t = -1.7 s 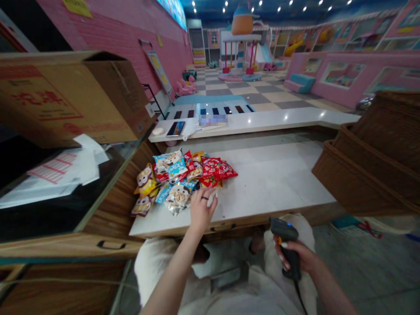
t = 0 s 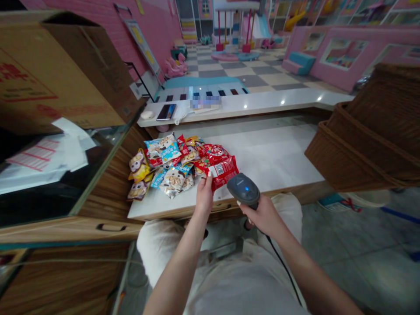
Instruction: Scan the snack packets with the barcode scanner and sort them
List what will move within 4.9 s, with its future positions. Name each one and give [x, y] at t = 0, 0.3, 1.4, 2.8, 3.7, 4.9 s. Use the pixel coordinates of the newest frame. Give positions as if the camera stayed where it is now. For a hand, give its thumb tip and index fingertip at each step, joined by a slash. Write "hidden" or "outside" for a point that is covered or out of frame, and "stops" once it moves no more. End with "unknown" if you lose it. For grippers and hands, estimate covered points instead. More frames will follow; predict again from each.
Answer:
gray handheld barcode scanner: [245, 192] [247, 191] [252, 193] [262, 191] [246, 197] [279, 192]
red snack packet: [222, 171] [224, 172] [230, 173] [276, 147] stops
red snack packet: [213, 152] [213, 152] [213, 152] [220, 150] [216, 173] [272, 151]
left hand: [212, 171]/[213, 172] [214, 172]/[214, 171] [220, 172]/[223, 171] [220, 156]/[221, 147] [203, 173]/[205, 172] [271, 161]/[268, 147]
right hand: [240, 205]/[242, 208] [241, 205]/[247, 210] [248, 207]/[253, 212] [256, 203]/[259, 209] [243, 211]/[247, 217] [272, 203]/[274, 211]

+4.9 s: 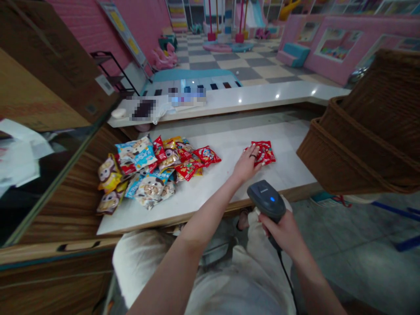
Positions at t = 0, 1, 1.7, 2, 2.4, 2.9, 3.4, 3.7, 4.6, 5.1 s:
gray handheld barcode scanner: [267, 202] [250, 205] [237, 209] [235, 209] [238, 208] [264, 205] [268, 202] [255, 203] [237, 208] [230, 213]
red snack packet: [207, 156] [218, 175] [212, 186] [213, 185] [213, 184] [247, 157] [253, 147] [246, 155] stops
blue snack packet: [142, 154] [142, 154] [142, 154] [142, 154] [142, 154] [142, 154] [142, 154] [142, 154] [137, 161] [189, 188]
left hand: [261, 164]/[258, 148] [204, 170]/[208, 169] [202, 182]/[206, 183] [200, 182]/[206, 182] [202, 179]/[206, 182] [245, 161]/[246, 153] [260, 165]/[258, 147] [213, 172]/[214, 156] [136, 168]/[133, 159] [184, 189]/[184, 186]
right hand: [259, 216]/[261, 224] [243, 222]/[248, 230] [231, 226]/[236, 233] [230, 226]/[235, 232] [233, 224]/[238, 231] [255, 219]/[260, 230] [257, 214]/[263, 227] [246, 217]/[253, 230] [228, 225]/[234, 232] [223, 231]/[228, 235]

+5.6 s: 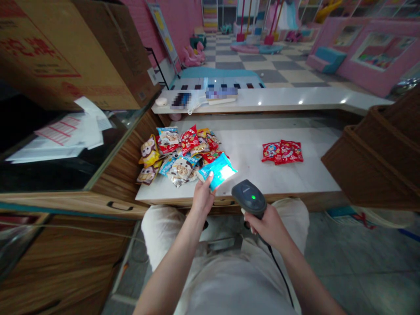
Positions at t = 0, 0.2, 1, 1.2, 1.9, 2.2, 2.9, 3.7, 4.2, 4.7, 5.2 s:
gray handheld barcode scanner: [250, 199] [251, 198] [286, 195] [284, 195] [259, 197] [258, 197] [249, 199] [242, 200] stops
blue snack packet: [218, 171] [219, 170] [273, 150] stops
red snack packet: [190, 138] [190, 138] [190, 138] [190, 138] [192, 137] [181, 133] [220, 172] [224, 176] stops
left hand: [213, 172]/[210, 169] [215, 171]/[212, 169] [278, 163]/[275, 147] [278, 160]/[277, 143] [200, 146]/[191, 134] [181, 139]/[180, 137] [218, 175]/[216, 172] [215, 173]/[218, 175] [214, 176]/[220, 174] [217, 175]/[218, 173] [217, 174]/[219, 180]
right hand: [245, 214]/[249, 221] [246, 213]/[250, 219] [274, 204]/[276, 215] [272, 203]/[274, 216] [249, 209]/[254, 218] [249, 210]/[253, 218] [241, 213]/[246, 220] [238, 215]/[241, 219] [238, 215]/[243, 221] stops

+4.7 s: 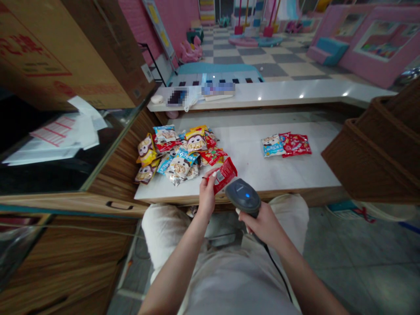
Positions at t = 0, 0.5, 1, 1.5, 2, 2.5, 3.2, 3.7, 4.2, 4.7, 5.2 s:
gray handheld barcode scanner: [243, 198] [242, 198] [241, 199] [242, 199] [280, 195] [283, 194] [261, 194] [261, 195] [247, 197] [243, 197] [250, 195]
red snack packet: [222, 174] [223, 173] [221, 174] [221, 174] [255, 151] [270, 140] stops
yellow snack packet: [196, 139] [196, 139] [196, 139] [196, 139] [196, 139] [196, 139] [198, 137] [197, 142] [221, 169] [224, 171] [231, 168]
left hand: [215, 173]/[216, 171] [215, 172]/[217, 178] [209, 173]/[215, 177] [206, 174]/[214, 177] [249, 152]/[250, 153] [279, 152]/[269, 136] [199, 154]/[199, 134] [196, 148]/[191, 137] [209, 166]/[216, 164] [214, 168]/[222, 166] [224, 167]/[228, 162]
right hand: [239, 215]/[244, 219] [239, 214]/[243, 218] [237, 215]/[242, 219] [238, 215]/[243, 220] [267, 207]/[269, 215] [272, 205]/[273, 213] [252, 207]/[256, 215] [251, 207]/[254, 215] [239, 210]/[244, 217] [237, 211]/[242, 219] [243, 208]/[247, 215]

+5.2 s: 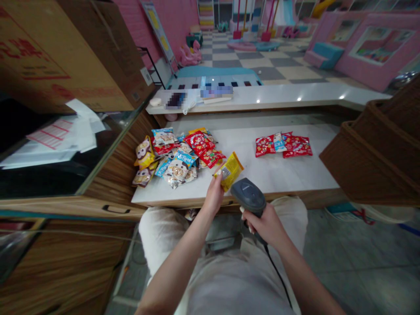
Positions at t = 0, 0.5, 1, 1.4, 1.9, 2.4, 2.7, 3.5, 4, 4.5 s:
gray handheld barcode scanner: [249, 198] [273, 196] [264, 196] [250, 197] [249, 198] [242, 201] [239, 201] [245, 201] [284, 198] [285, 196]
yellow snack packet: [229, 171] [262, 142] [257, 144] stops
blue snack packet: [180, 167] [180, 167] [180, 167] [180, 162] [197, 174] [212, 175] [215, 175] [221, 175] [272, 146] [276, 146]
left hand: [222, 170]/[226, 164] [269, 148]/[261, 136] [240, 159]/[241, 142] [189, 170]/[180, 157] [190, 170]/[195, 168] [213, 177]/[211, 177] [209, 175]/[214, 177] [216, 176]/[219, 175] [265, 159]/[269, 147] [272, 154]/[279, 145]
right hand: [241, 211]/[246, 219] [262, 207]/[264, 217] [253, 206]/[256, 217] [241, 211]/[245, 219] [239, 211]/[243, 220] [235, 217]/[239, 223] [233, 216]/[237, 223] [239, 215]/[244, 223] [272, 209]/[275, 219] [274, 207]/[277, 217]

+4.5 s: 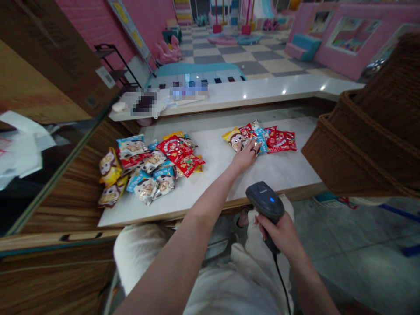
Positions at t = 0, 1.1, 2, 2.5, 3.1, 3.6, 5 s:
gray handheld barcode scanner: [266, 202] [243, 207] [224, 211] [224, 210] [263, 205] [262, 204] [230, 211]
blue snack packet: [257, 145] [252, 153] stops
red snack packet: [190, 164] [180, 165] [196, 190] [197, 189] [234, 145] [250, 139] [247, 140]
yellow snack packet: hidden hidden [189, 167] [189, 167] [189, 167] [189, 167] [204, 181]
left hand: [254, 154]/[261, 144] [172, 164]/[175, 163] [191, 185]/[194, 185] [192, 184]/[194, 185] [233, 145]/[235, 141] [248, 156]/[248, 141] [190, 175]/[199, 174]
right hand: [255, 217]/[259, 226] [232, 223]/[236, 232] [218, 229]/[222, 235] [216, 228]/[223, 237] [250, 217]/[255, 229] [250, 217]/[254, 229] [221, 228]/[227, 235]

